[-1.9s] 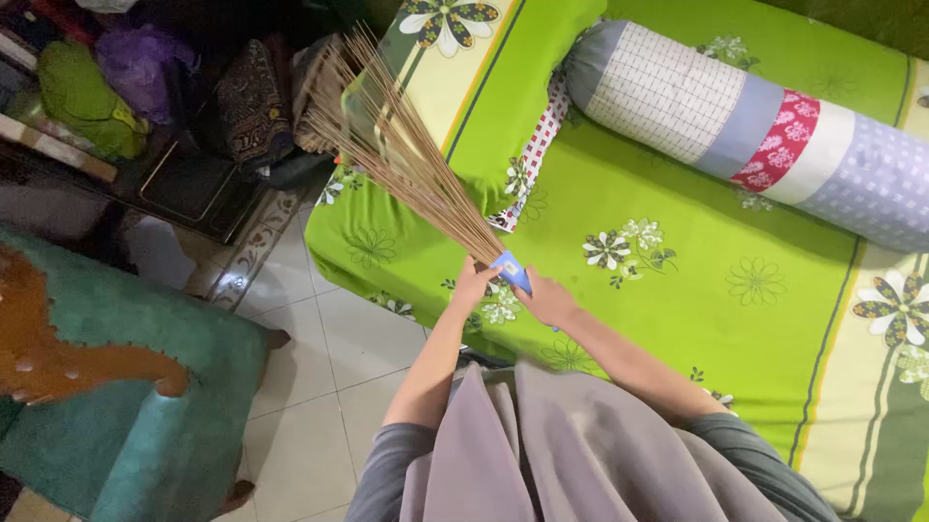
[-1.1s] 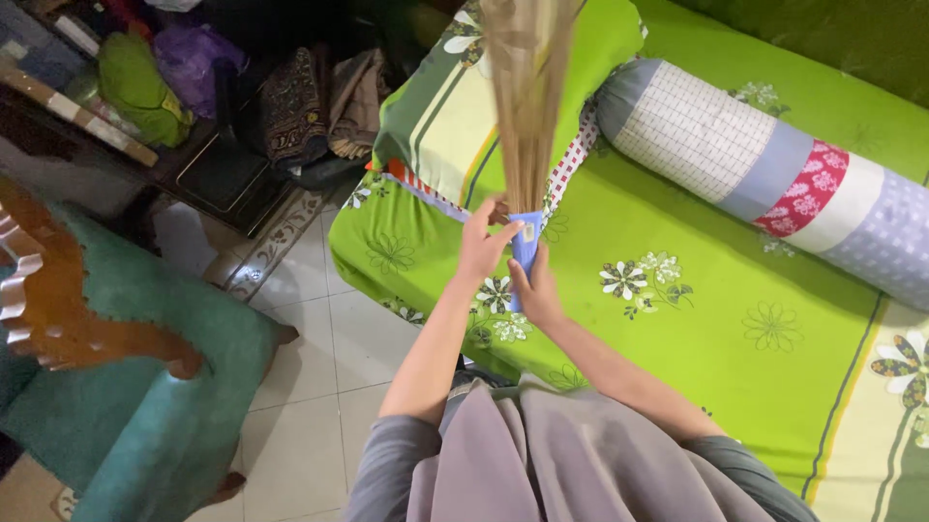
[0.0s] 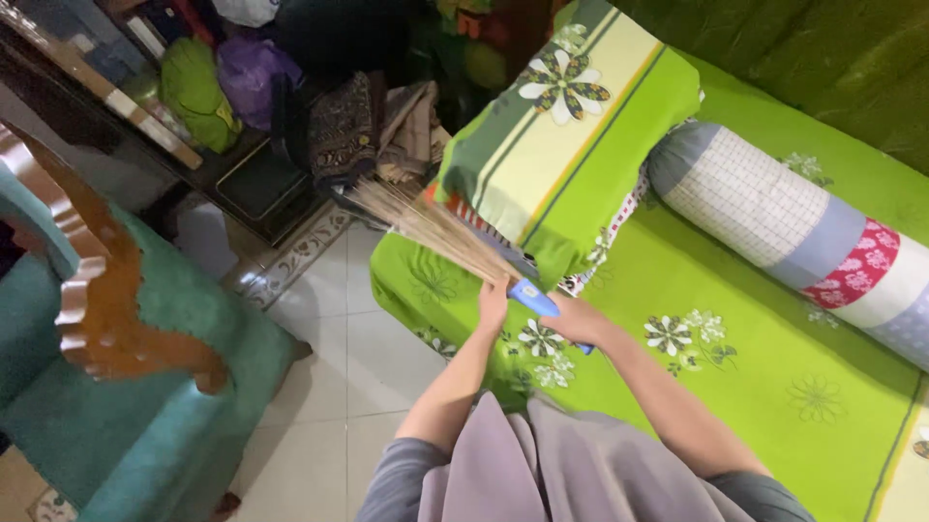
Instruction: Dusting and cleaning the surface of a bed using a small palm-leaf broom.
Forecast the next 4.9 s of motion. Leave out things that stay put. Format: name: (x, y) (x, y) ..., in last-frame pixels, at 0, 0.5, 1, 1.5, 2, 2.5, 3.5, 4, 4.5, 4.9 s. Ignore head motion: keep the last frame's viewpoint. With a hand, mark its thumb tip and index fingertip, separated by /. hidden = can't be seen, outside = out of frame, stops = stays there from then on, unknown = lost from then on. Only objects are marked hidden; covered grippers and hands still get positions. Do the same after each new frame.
palm-leaf broom with blue handle: (464, 254) (514, 101) (435, 115) (461, 143) (422, 188) (518, 172) (511, 165) (610, 86) (626, 165) (684, 156)
left hand: (504, 267)/(502, 262) (511, 178)/(509, 160) (459, 173)/(456, 169) (464, 194)/(461, 177) (446, 225)/(436, 210) (507, 232)/(506, 227) (520, 254)/(506, 270) (599, 160)/(592, 136) (616, 233)/(599, 202) (655, 223)/(646, 186)
right hand: (540, 321)/(547, 310) (490, 233)/(511, 223) (456, 234)/(476, 207) (438, 230)/(443, 229) (438, 272)/(442, 274) (477, 280)/(498, 276) (502, 299)/(516, 292) (573, 214)/(610, 197) (593, 263)/(609, 260) (618, 254)/(627, 254)

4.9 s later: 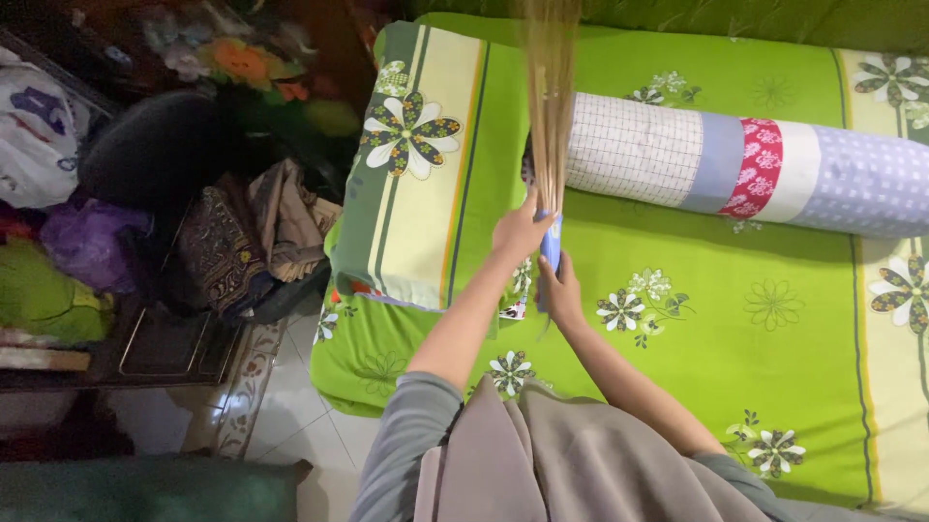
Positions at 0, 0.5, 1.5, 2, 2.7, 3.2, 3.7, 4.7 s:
palm-leaf broom with blue handle: (550, 145) (410, 198) (351, 289) (476, 295) (443, 407) (428, 400) (352, 358) (496, 283)
left hand: (556, 218)/(533, 185) (453, 264)/(441, 268) (439, 338)/(439, 330) (508, 352)/(490, 344) (503, 425)/(504, 424) (483, 416)/(488, 418) (417, 405)/(397, 387) (496, 355)/(484, 324)
right hand: (539, 260)/(548, 252) (466, 311)/(482, 294) (462, 392)/(464, 368) (510, 390)/(529, 369) (516, 469)/(523, 437) (512, 465)/(515, 439) (467, 465)/(480, 429) (491, 399)/(510, 375)

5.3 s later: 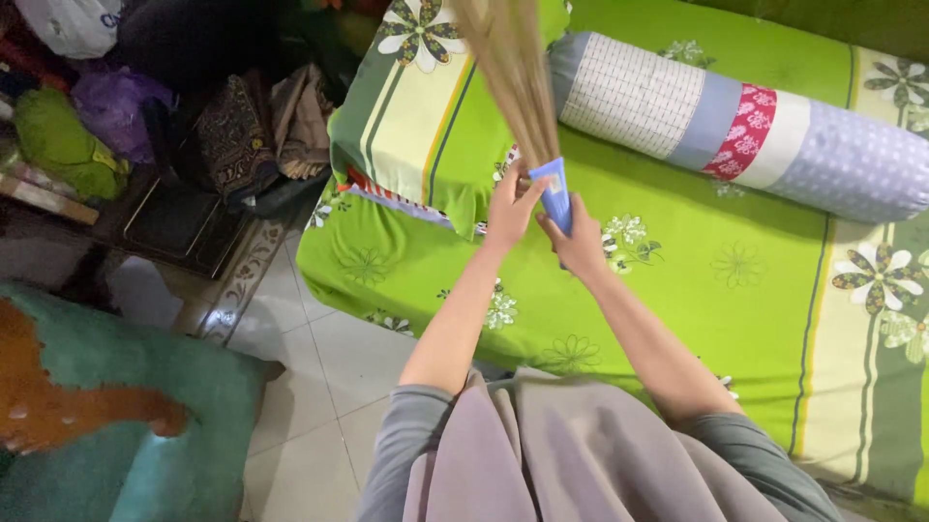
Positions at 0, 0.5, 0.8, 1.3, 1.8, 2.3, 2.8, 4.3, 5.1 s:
palm-leaf broom with blue handle: (524, 94) (425, 216) (456, 120) (435, 192) (408, 163) (502, 38) (543, 108) (759, 157) (894, 136)
left hand: (542, 180)/(531, 161) (500, 271)/(494, 265) (502, 197)/(491, 180) (504, 252)/(501, 247) (468, 219)/(453, 209) (505, 118)/(499, 105) (542, 182)/(528, 156) (667, 218)/(670, 198) (825, 213)/(813, 190)
right hand: (534, 225)/(553, 214) (527, 306)/(532, 290) (511, 239)/(524, 223) (521, 286)/(530, 272) (485, 270)/(493, 247) (499, 172)/(525, 154) (525, 206)/(525, 215) (627, 235)/(637, 233) (781, 235)/(780, 236)

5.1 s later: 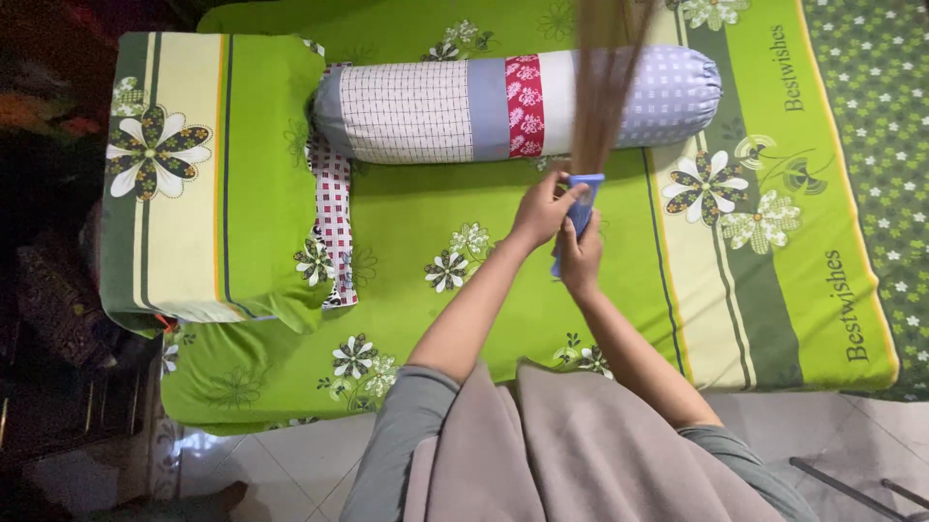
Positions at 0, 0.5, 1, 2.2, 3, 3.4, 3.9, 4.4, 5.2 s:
palm-leaf broom with blue handle: (601, 99) (426, 201) (508, 171) (468, 348) (507, 366) (600, 287) (581, 304) (578, 399) (610, 386)
left hand: (581, 188)/(569, 167) (492, 262)/(480, 246) (512, 261)/(497, 245) (532, 384)/(525, 384) (571, 376)/(557, 376) (639, 350)/(617, 342) (642, 339)/(626, 338) (652, 394)/(653, 397) (681, 387)/(662, 384)
right hand: (560, 219)/(565, 215) (497, 296)/(509, 279) (507, 286)/(516, 282) (563, 443)/(565, 408) (632, 421)/(622, 391) (653, 399)/(659, 380) (704, 386)/(698, 356) (710, 433)/(688, 400) (732, 426)/(714, 402)

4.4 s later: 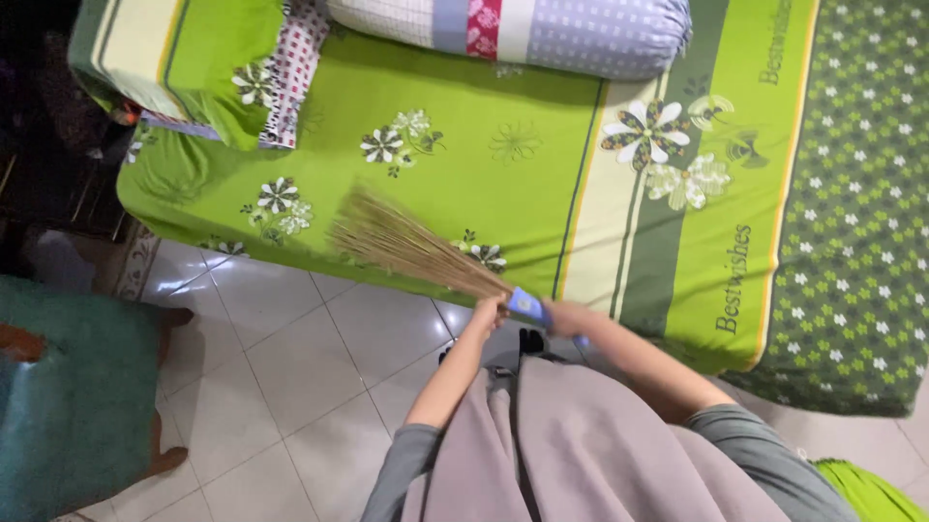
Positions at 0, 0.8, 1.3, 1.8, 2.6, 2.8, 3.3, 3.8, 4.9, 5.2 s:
palm-leaf broom with blue handle: (443, 267) (476, 265) (590, 203) (489, 179) (421, 126) (438, 98) (404, 191) (397, 223) (500, 222) (535, 194)
left hand: (509, 282)/(513, 289) (537, 284)/(528, 284) (594, 255)/(575, 235) (528, 226)/(517, 220) (469, 171)/(464, 169) (462, 159)/(457, 155) (456, 208)/(464, 214) (456, 222)/(471, 230) (558, 259)/(544, 254) (574, 254)/(549, 241)
right hand: (548, 332)/(544, 303) (573, 335)/(569, 313) (566, 326)/(590, 308) (566, 280)/(575, 250) (501, 219)/(505, 193) (484, 215)/(498, 189) (503, 230)/(496, 212) (487, 276)/(491, 254) (587, 317)/(587, 286) (593, 309)/(605, 286)

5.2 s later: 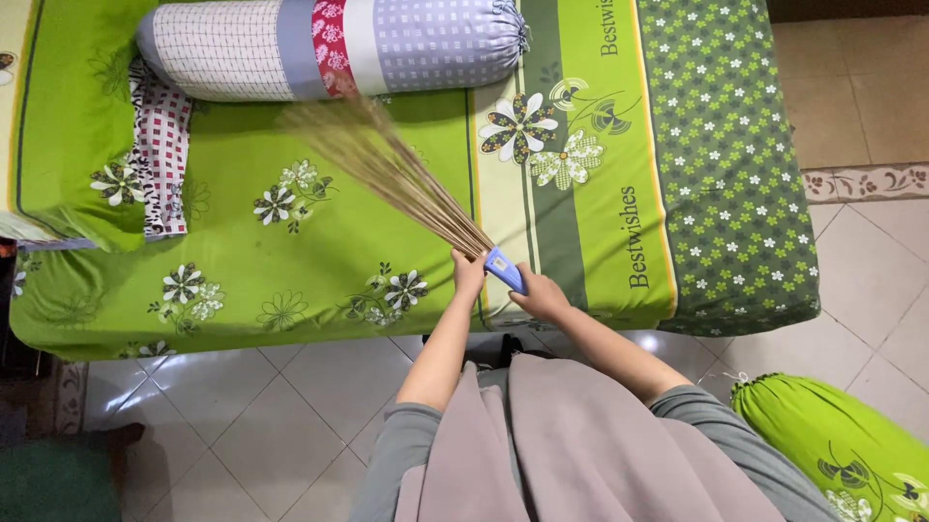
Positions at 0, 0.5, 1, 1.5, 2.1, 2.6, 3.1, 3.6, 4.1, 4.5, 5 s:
palm-leaf broom with blue handle: (430, 206) (444, 227) (391, 278) (311, 312) (282, 341) (322, 238) (314, 314) (401, 223) (441, 199) (385, 302) (399, 206)
left hand: (485, 250)/(461, 245) (495, 273)/(474, 257) (435, 321)/(425, 310) (376, 344)/(364, 335) (333, 363)/(335, 353) (347, 304)/(343, 290) (377, 348)/(384, 350) (438, 290)/(436, 280) (483, 265)/(477, 257) (452, 310)/(455, 312) (430, 268)/(430, 265)
right hand: (511, 295)/(515, 271) (510, 314)/(520, 300) (450, 364)/(464, 344) (393, 387)/(403, 365) (355, 406)/(363, 376) (350, 350)/(370, 329) (400, 397)/(406, 371) (443, 344)/(456, 317) (496, 316)/(505, 289) (496, 343)/(483, 313) (448, 320)/(458, 297)

